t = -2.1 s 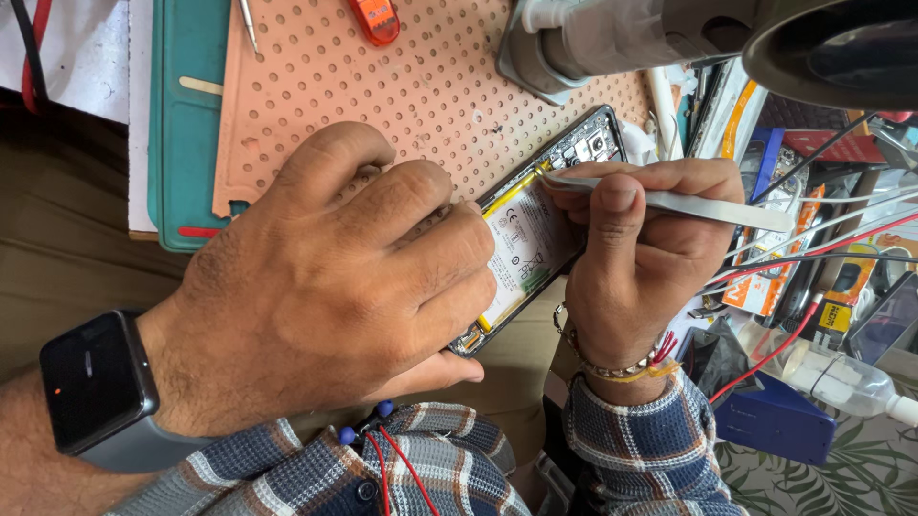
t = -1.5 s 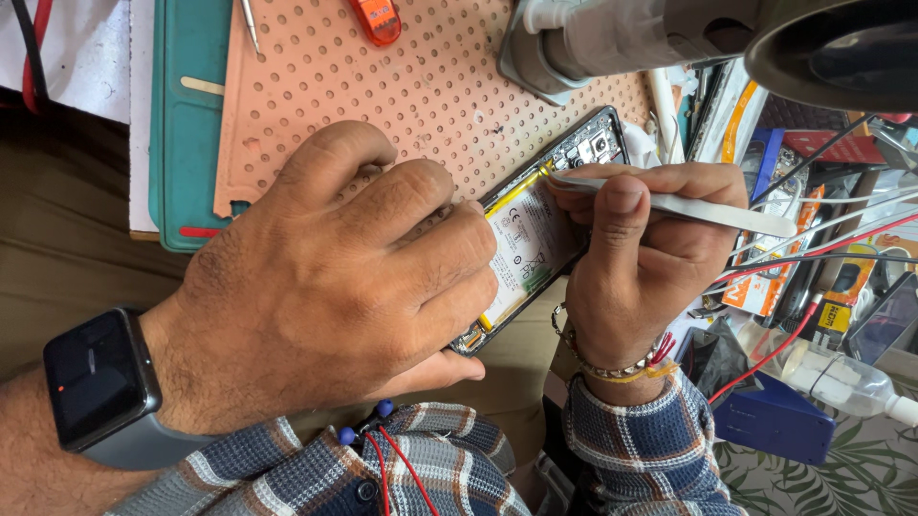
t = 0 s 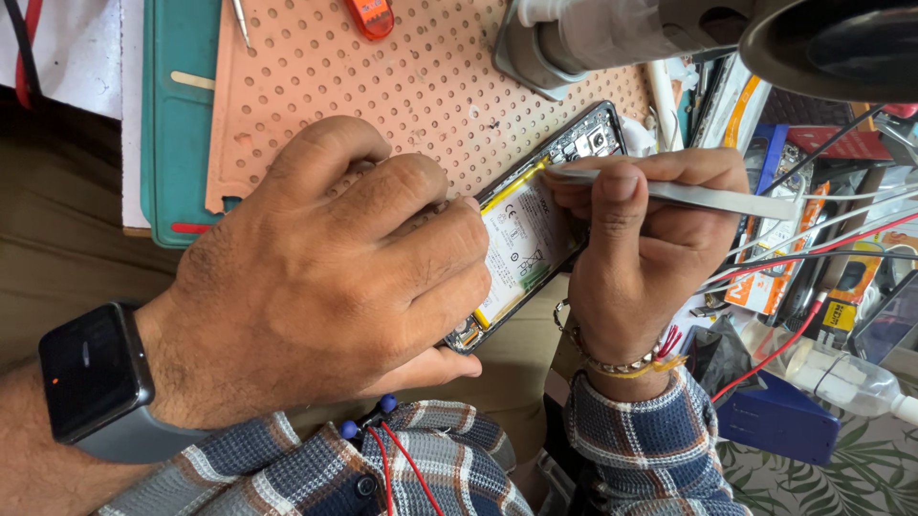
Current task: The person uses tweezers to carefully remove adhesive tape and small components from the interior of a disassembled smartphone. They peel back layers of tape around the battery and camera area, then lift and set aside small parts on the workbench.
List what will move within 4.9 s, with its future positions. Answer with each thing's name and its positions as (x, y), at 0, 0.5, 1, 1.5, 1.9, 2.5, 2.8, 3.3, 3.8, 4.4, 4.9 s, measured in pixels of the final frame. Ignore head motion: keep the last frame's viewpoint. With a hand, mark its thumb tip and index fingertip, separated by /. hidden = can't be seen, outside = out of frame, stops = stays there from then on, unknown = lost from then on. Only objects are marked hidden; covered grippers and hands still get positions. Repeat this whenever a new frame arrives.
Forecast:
metal tweezers: (671, 191) (681, 219) (620, 191) (630, 240) (642, 240) (634, 231) (623, 206) (594, 176) (583, 171) (575, 163) (571, 169)
opened smartphone with exposed battery: (526, 231) (538, 240) (528, 233) (502, 236) (524, 230) stops
left hand: (466, 371)/(439, 268) (467, 380)/(448, 279) (464, 372)/(463, 247) (460, 396)/(449, 273) (450, 369)/(460, 245) (462, 372)/(471, 230) (461, 364)/(470, 229) (466, 370)/(469, 228) (467, 375)/(467, 235) (465, 370)/(459, 240) (464, 368)/(459, 239)
right hand: (622, 167)/(588, 189) (632, 190)/(659, 196) (600, 197)/(599, 173) (563, 251)/(567, 181) (612, 227)/(588, 199) (599, 256)/(594, 196) (592, 206)/(621, 180) (592, 185)/(602, 169) (583, 180)/(607, 184) (581, 170)/(594, 161) (587, 176)/(593, 171)

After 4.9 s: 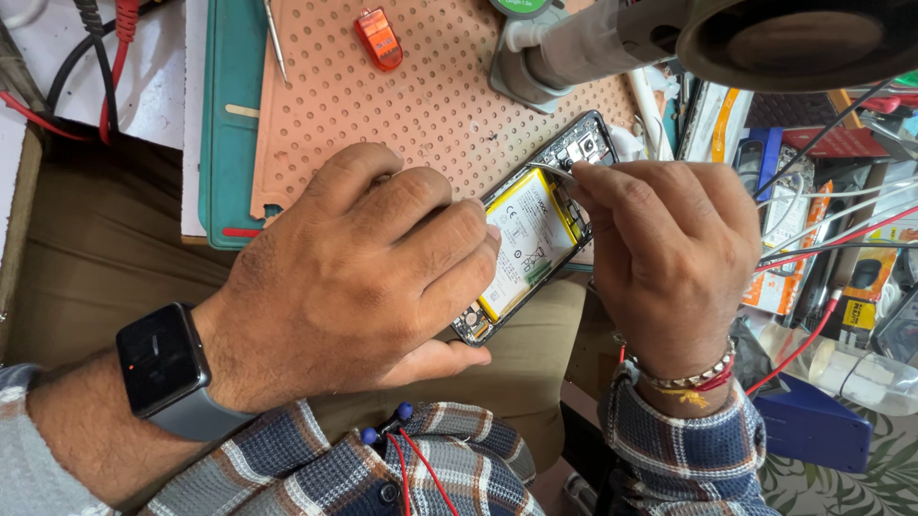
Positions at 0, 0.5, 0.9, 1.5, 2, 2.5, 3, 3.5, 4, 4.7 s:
metal tweezers: (568, 176) (585, 192) (562, 171) (563, 174) (596, 189) (563, 167) (593, 187) (567, 172) stops
right hand: (583, 181)/(587, 176) (564, 208)/(584, 192) (575, 182)/(584, 175) (576, 182)/(586, 174) (558, 207)/(594, 175) (575, 177)/(591, 174) (573, 182)/(584, 178) (586, 172)/(594, 160) (578, 171)/(588, 175) (573, 173)/(594, 174)

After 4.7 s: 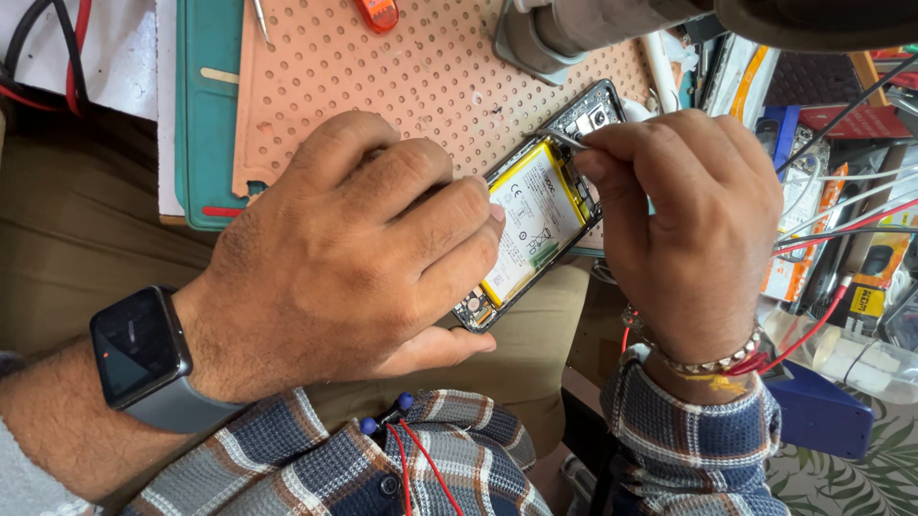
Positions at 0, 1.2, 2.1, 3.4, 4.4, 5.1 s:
metal tweezers: (575, 143) (601, 173) (567, 161) (561, 163) (606, 195) (701, 288)
opened smartphone with exposed battery: (535, 208) (538, 221) (539, 221) (540, 220) (555, 229) (557, 270)
left hand: (478, 343)/(477, 221) (486, 253)/(495, 223) (487, 252)/(496, 222) (500, 245)/(490, 225) (485, 289)/(487, 258) (543, 367)/(568, 353)
right hand: (586, 148)/(609, 149) (567, 186)/(610, 163) (568, 159)/(593, 166) (571, 162)/(587, 172) (634, 241)/(626, 229) (688, 306)/(661, 232)

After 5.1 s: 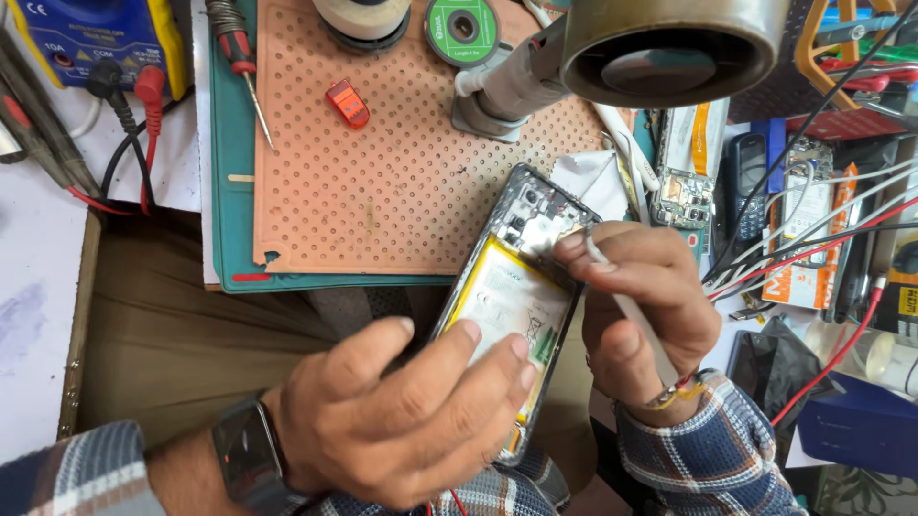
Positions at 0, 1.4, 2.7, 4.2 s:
metal tweezers: (635, 315) (570, 293) (563, 319) (568, 291)
opened smartphone with exposed battery: (512, 308) (493, 272) (492, 274) (481, 268)
left hand: (504, 391)/(525, 378) (477, 366)/(484, 337) (467, 378)/(484, 340) (450, 390)/(471, 333)
right hand: (623, 331)/(601, 269) (500, 276)/(494, 266) (486, 274)/(495, 251) (480, 249)/(484, 243)

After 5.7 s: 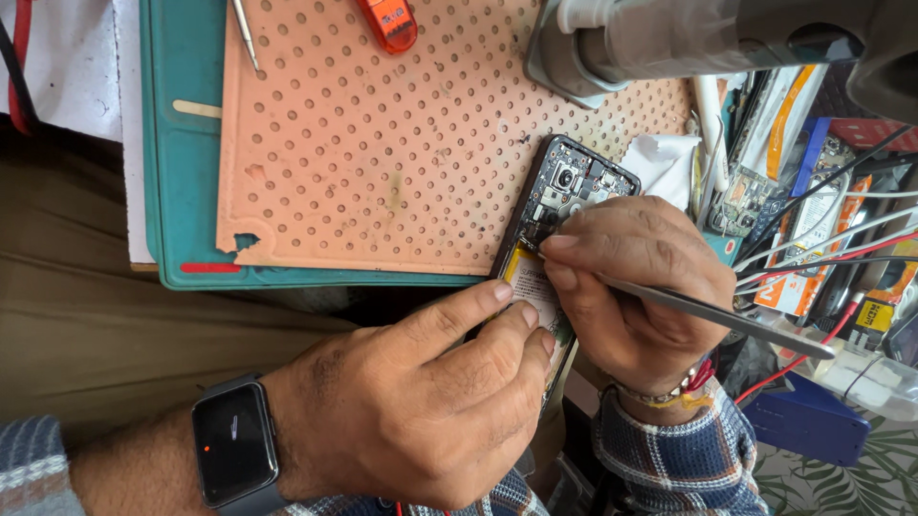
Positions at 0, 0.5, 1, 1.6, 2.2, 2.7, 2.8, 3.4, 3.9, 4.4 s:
metal tweezers: (686, 304) (686, 298) (684, 293) (675, 300) (685, 295) (649, 355) (662, 351) (666, 364) (670, 305) (609, 242)
opened smartphone with exposed battery: (546, 269) (545, 269) (543, 268) (543, 273) (542, 272) (541, 287) (543, 293) (548, 299) (543, 302) (537, 306)
left hand: (495, 422)/(528, 359) (494, 423)/(525, 358) (498, 419)/(525, 358) (499, 421)/(521, 366) (499, 428)/(523, 366) (500, 430)/(519, 375) (496, 433)/(522, 376) (499, 447)/(511, 403) (486, 450)/(507, 406) (480, 447)/(501, 407)
right hand: (551, 245)/(570, 242) (559, 232)/(572, 231) (557, 231)/(573, 226) (558, 224)/(575, 219) (554, 223)/(571, 215) (573, 307)/(574, 269) (589, 302)/(577, 256) (581, 288)/(579, 259) (631, 290)/(622, 276) (614, 259)/(637, 247)

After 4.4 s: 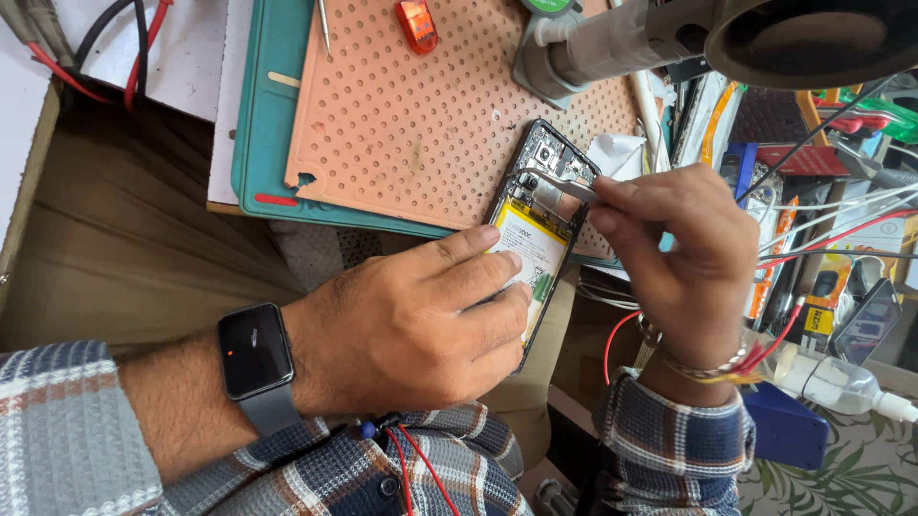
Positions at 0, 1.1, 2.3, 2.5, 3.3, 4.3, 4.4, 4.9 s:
metal tweezers: (585, 193) (555, 178) (564, 175) (560, 175) (559, 170) (556, 179) (555, 184) (585, 179)
right hand: (590, 209)/(605, 193) (566, 167)/(585, 187) (574, 173)/(587, 173) (577, 166)/(586, 182) (566, 170)/(578, 175) (566, 162)/(583, 182) (561, 167)/(586, 188) (593, 190)/(611, 190)

